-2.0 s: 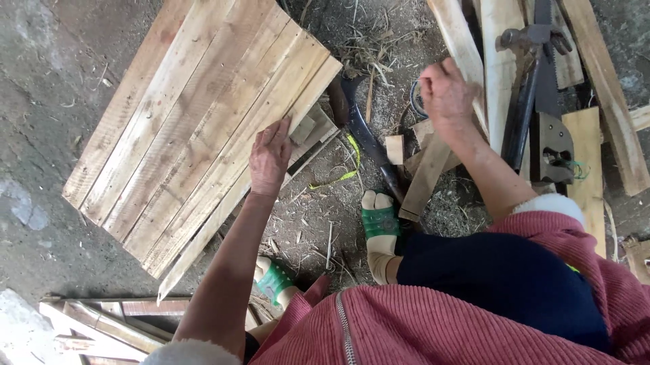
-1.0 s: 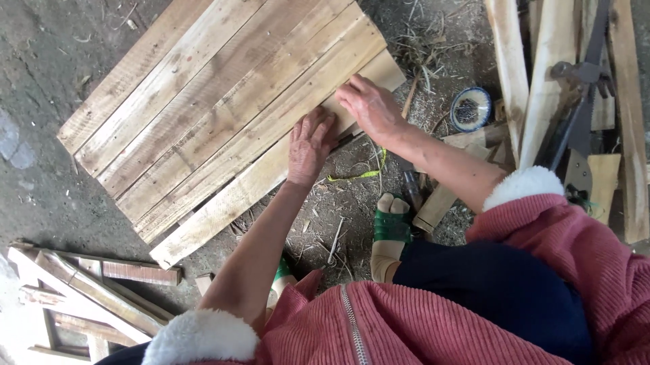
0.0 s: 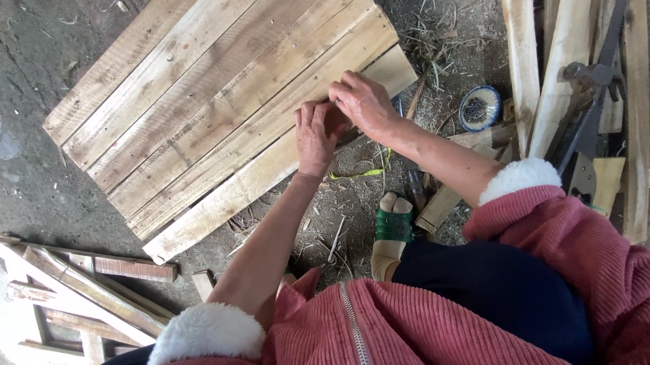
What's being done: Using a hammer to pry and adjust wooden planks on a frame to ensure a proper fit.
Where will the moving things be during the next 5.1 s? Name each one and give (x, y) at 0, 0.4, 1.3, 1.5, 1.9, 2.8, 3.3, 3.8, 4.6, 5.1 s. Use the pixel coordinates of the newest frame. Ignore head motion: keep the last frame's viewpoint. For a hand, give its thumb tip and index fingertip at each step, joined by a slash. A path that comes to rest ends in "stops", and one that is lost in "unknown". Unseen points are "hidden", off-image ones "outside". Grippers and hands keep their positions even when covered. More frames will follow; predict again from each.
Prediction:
pale narrow wooden plank: (276, 162) (276, 162) (276, 159) (275, 158) (276, 158) (278, 158) (279, 160) (276, 161) (263, 169) (264, 173)
claw hammer with dark handle: (581, 120) (581, 120) (581, 120) (581, 120) (581, 120) (581, 120) (581, 120) (575, 133) (396, 144) (375, 143)
left hand: (350, 130)/(333, 108) (343, 135)/(332, 109) (345, 117)/(333, 102) (343, 117)/(334, 104) (342, 115)/(334, 105) (343, 113)/(334, 108) (335, 107)/(323, 110) (342, 112)/(335, 115) (321, 107)/(317, 112) (323, 111)/(318, 119)
right hand: (338, 98)/(338, 98) (341, 97)/(342, 97) (333, 102)/(337, 102) (336, 103)/(339, 105) (335, 107)/(338, 107) (338, 105)/(335, 102) (436, 106)/(434, 98) (545, 161)/(576, 159) (402, 174)/(412, 166) (378, 177)/(394, 158)

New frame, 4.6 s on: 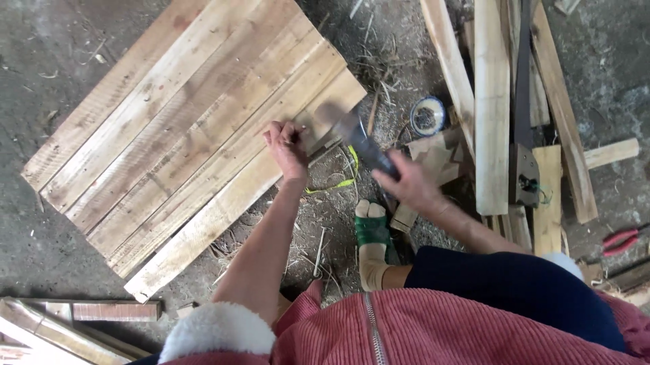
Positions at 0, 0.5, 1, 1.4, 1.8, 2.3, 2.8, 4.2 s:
claw hammer with dark handle: (366, 148) (344, 151) (338, 153) stops
left hand: (294, 124)/(290, 129) (296, 129)/(293, 137) (307, 139)/(303, 140) (293, 129)/(293, 138) (293, 130)/(292, 138) (308, 139)/(305, 137) stops
right hand: (375, 174)/(383, 167) (354, 181)/(367, 163) (357, 179)/(367, 162) stops

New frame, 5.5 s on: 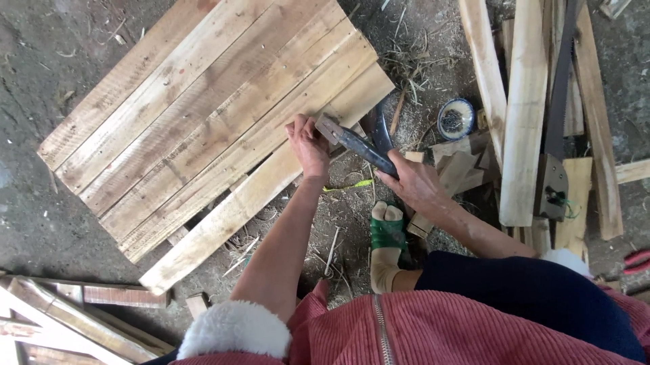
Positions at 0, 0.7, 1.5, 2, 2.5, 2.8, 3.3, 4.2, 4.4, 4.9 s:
claw hammer with dark handle: (362, 148) (369, 147) (361, 149) (359, 148) (359, 143) (358, 147) (370, 141) (374, 140) (363, 146) (363, 143)
left hand: (311, 117)/(311, 128) (331, 130)/(326, 129) (320, 130)/(320, 129) (317, 127)/(319, 130) (309, 120)/(312, 126) (309, 119)/(310, 127) (334, 150)/(311, 118) (319, 168)/(307, 131) stops

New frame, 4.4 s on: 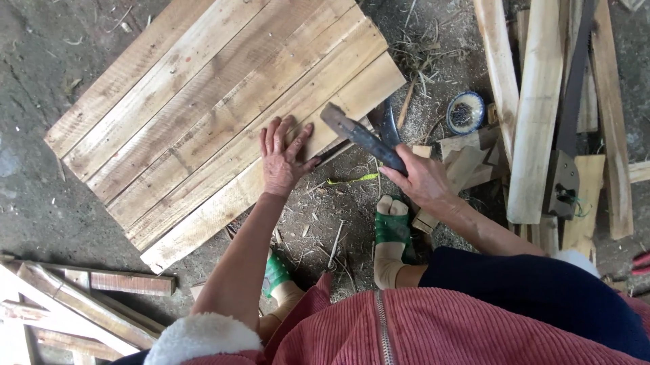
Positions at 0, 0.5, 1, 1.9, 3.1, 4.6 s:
claw hammer with dark handle: (369, 142) (369, 139) (366, 139) (367, 140) (369, 132) (380, 127)
left hand: (324, 161)/(313, 125) (323, 162)/(316, 125) (323, 163)/(316, 126) (323, 162)/(316, 127) (323, 161)/(315, 125) (336, 121)/(333, 118)
right hand: (381, 168)/(393, 154) (384, 166)/(396, 153) (386, 163)/(396, 154) (386, 160)/(398, 152) (390, 155)/(400, 144) (390, 152)/(401, 147)

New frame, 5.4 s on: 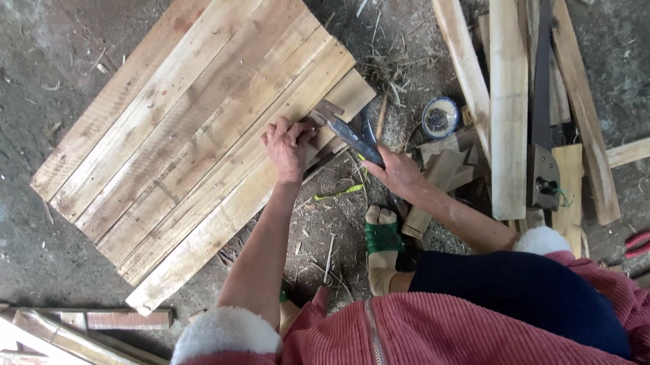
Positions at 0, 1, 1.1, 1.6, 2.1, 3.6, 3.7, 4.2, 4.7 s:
left hand: (319, 133)/(313, 129) (311, 138)/(303, 137) (309, 137)/(303, 136) (310, 136)/(304, 137) (313, 139)/(305, 136) (326, 169)/(293, 132) (322, 178)/(289, 134) (316, 174)/(297, 136) (316, 173)/(297, 135)
right hand: (365, 159)/(372, 147) (364, 173)/(373, 156) (362, 173)/(372, 157) (360, 173)/(370, 160) (362, 173)/(371, 157) (369, 172)/(379, 163) (368, 178)/(378, 167) (362, 178)/(372, 163) (359, 174)/(370, 160)

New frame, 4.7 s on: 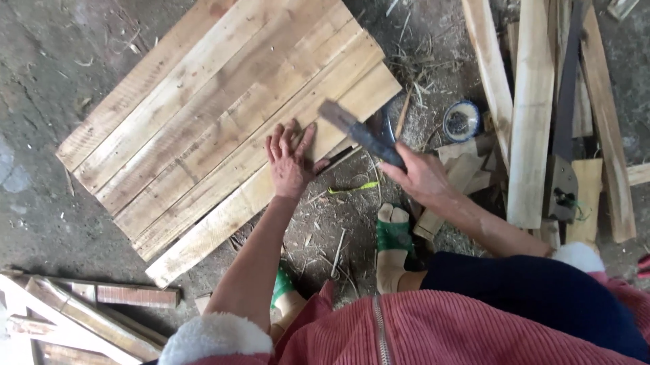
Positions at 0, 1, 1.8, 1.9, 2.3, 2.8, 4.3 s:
claw hammer with dark handle: (368, 139) (372, 138) (366, 133) (365, 144) (370, 130) (369, 138) (376, 128)
right hand: (378, 167)/(390, 154) (388, 162)/(401, 154) (385, 161)/(398, 149) (385, 166)/(395, 153) (390, 155)/(401, 146) (387, 161)/(401, 155) (394, 152)/(406, 146)

